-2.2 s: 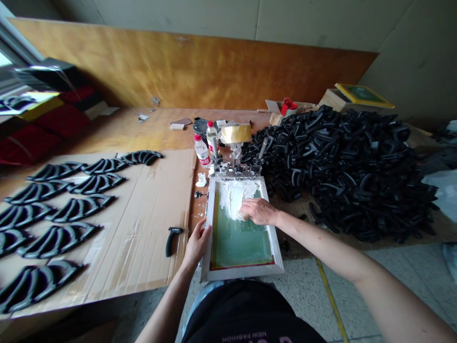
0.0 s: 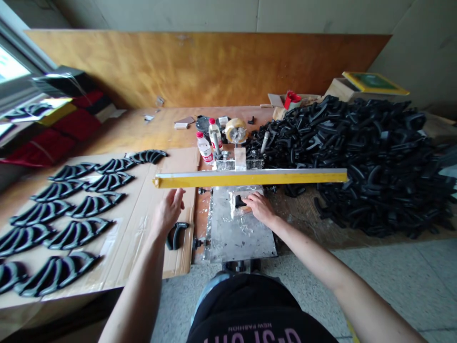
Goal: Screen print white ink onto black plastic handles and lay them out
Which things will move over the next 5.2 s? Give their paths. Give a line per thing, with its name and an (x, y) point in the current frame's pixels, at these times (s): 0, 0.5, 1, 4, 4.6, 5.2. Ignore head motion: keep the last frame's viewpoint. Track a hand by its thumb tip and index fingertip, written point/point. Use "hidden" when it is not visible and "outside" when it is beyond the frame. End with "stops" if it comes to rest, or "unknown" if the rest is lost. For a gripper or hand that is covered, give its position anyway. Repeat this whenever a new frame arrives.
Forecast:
screen printing frame: (248, 175) (245, 218) (243, 221) (244, 218) (244, 221) (243, 222)
small wooden squeegee: (241, 157) (241, 157) (241, 188) (239, 166) (245, 201) (240, 172)
black plastic handle: (241, 201) hidden hidden (158, 240) stops
left hand: (181, 193)/(185, 199) (196, 205)/(207, 204) (214, 222)/(211, 215) (200, 205)/(209, 203) (215, 219)/(210, 211) (209, 214)/(208, 206)

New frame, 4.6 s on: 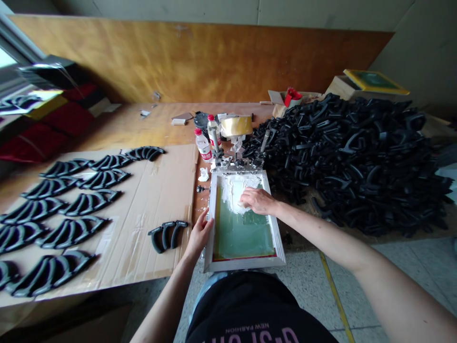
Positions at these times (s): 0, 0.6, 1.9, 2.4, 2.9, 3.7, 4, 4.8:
screen printing frame: (243, 219) (242, 221) (240, 177) (242, 176) (244, 210) (242, 218) (243, 219) (243, 176)
small wooden squeegee: (244, 199) (239, 170) (242, 157) (242, 157) (242, 157) (244, 199) (244, 203) (240, 156)
black plastic handle: hidden hidden (294, 195) (240, 200) hidden hidden hidden (242, 198)
left hand: (214, 218)/(209, 210) (207, 213)/(207, 205) (155, 244)/(151, 256) (178, 180)/(186, 191) (187, 195)/(203, 197) (213, 219)/(210, 212) (213, 219)/(209, 211) (219, 199)/(224, 198)
right hand: (245, 200)/(245, 203) (239, 179)/(234, 166) (292, 188)/(288, 185) (244, 208)/(242, 197) (273, 183)/(269, 176) (244, 204)/(244, 206) (243, 203)/(242, 204) (247, 206)/(246, 202)

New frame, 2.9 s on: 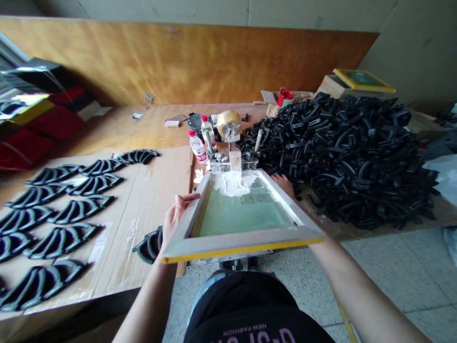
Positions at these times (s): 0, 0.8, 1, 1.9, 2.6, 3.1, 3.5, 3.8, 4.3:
screen printing frame: (239, 210) (239, 218) (239, 220) (236, 176) (236, 176) (236, 176) (238, 192) (239, 222) (238, 218)
small wooden squeegee: (236, 160) (239, 199) (239, 203) (233, 156) (233, 156) (233, 156) (233, 156) (233, 156) (240, 200)
black plastic handle: hidden hidden hidden (237, 199) (181, 231) (131, 260) stops
black plastic handle: hidden hidden hidden hidden (289, 192) (235, 201) hidden hidden hidden
left hand: (180, 197)/(197, 198) (208, 221)/(206, 213) (208, 221)/(205, 213) (214, 200)/(219, 199) unknown
right hand: (268, 182)/(264, 175) (239, 205)/(239, 206) (239, 203)/(238, 204) (243, 206)/(242, 202) (289, 193)/(291, 187) (240, 205)/(236, 201) unknown

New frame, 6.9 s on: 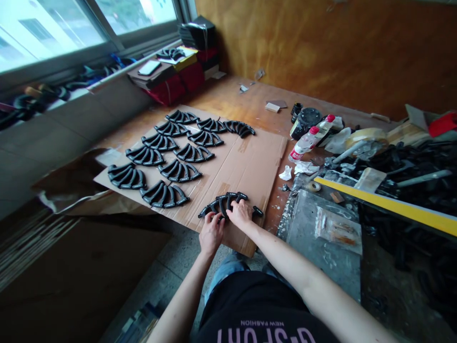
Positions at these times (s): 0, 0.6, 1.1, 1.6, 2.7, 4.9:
black plastic handle: (240, 199) (240, 200) (239, 199) (240, 194) (247, 141) (252, 148)
black plastic handle: (230, 201) (230, 203) (230, 200) (231, 191) (242, 139) (250, 146)
black plastic handle: (222, 205) (222, 205) (222, 201) (224, 193) (237, 140) (246, 144)
black plastic handle: (214, 208) (213, 203) (214, 199) (216, 192) (231, 137) (240, 142)
black plastic handle: (205, 212) (203, 207) (204, 199) (207, 189) (225, 134) (236, 142)
left hand: (221, 220)/(220, 215) (219, 213)/(218, 210) (220, 208)/(218, 203) (230, 204)/(228, 196) (241, 150)/(237, 145) (267, 230)/(265, 224)
right hand: (229, 211)/(232, 207) (236, 208)/(234, 208) (234, 209)/(233, 203) (234, 202)/(234, 198) (247, 176)/(246, 171) (415, 264)/(409, 253)

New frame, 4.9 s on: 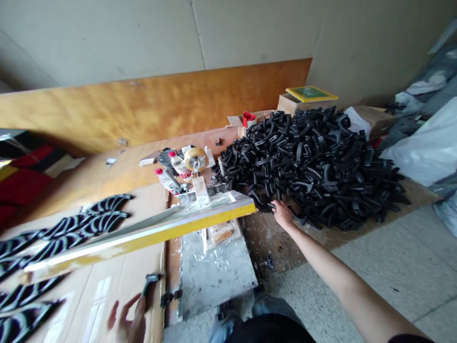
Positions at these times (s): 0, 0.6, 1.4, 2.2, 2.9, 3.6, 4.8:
screen printing frame: (168, 225) (168, 225) (210, 259) (214, 255) (203, 207) (192, 215) (211, 207)
small wooden squeegee: (200, 188) (200, 188) (200, 188) (199, 234) (180, 197) stops
black plastic handle: (267, 206) (213, 231) hidden hidden (216, 230) (191, 248) hidden
left hand: (142, 302)/(144, 293) (146, 277)/(149, 274) (156, 261)/(169, 252) (177, 264)/(178, 255) (130, 229)/(146, 218) (196, 253)/(205, 255) (127, 236)/(140, 242)
right hand: (276, 209)/(272, 203) (218, 232)/(225, 226) unknown

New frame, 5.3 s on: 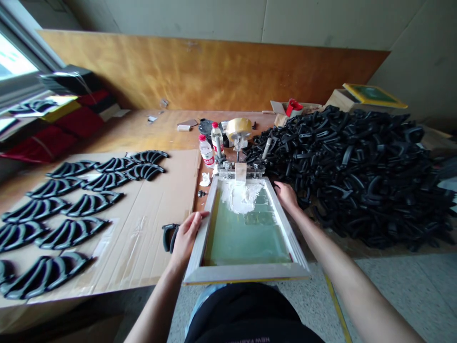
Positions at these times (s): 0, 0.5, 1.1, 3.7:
small wooden squeegee: (241, 171) (247, 185) (242, 211) (246, 172)
left hand: (201, 215)/(208, 214) (212, 225)/(210, 219) (213, 225)/(210, 219) (204, 215)/(209, 212)
right hand: (273, 185)/(270, 179) (247, 188)/(246, 186) (246, 212)/(242, 213) (272, 182)/(273, 174)

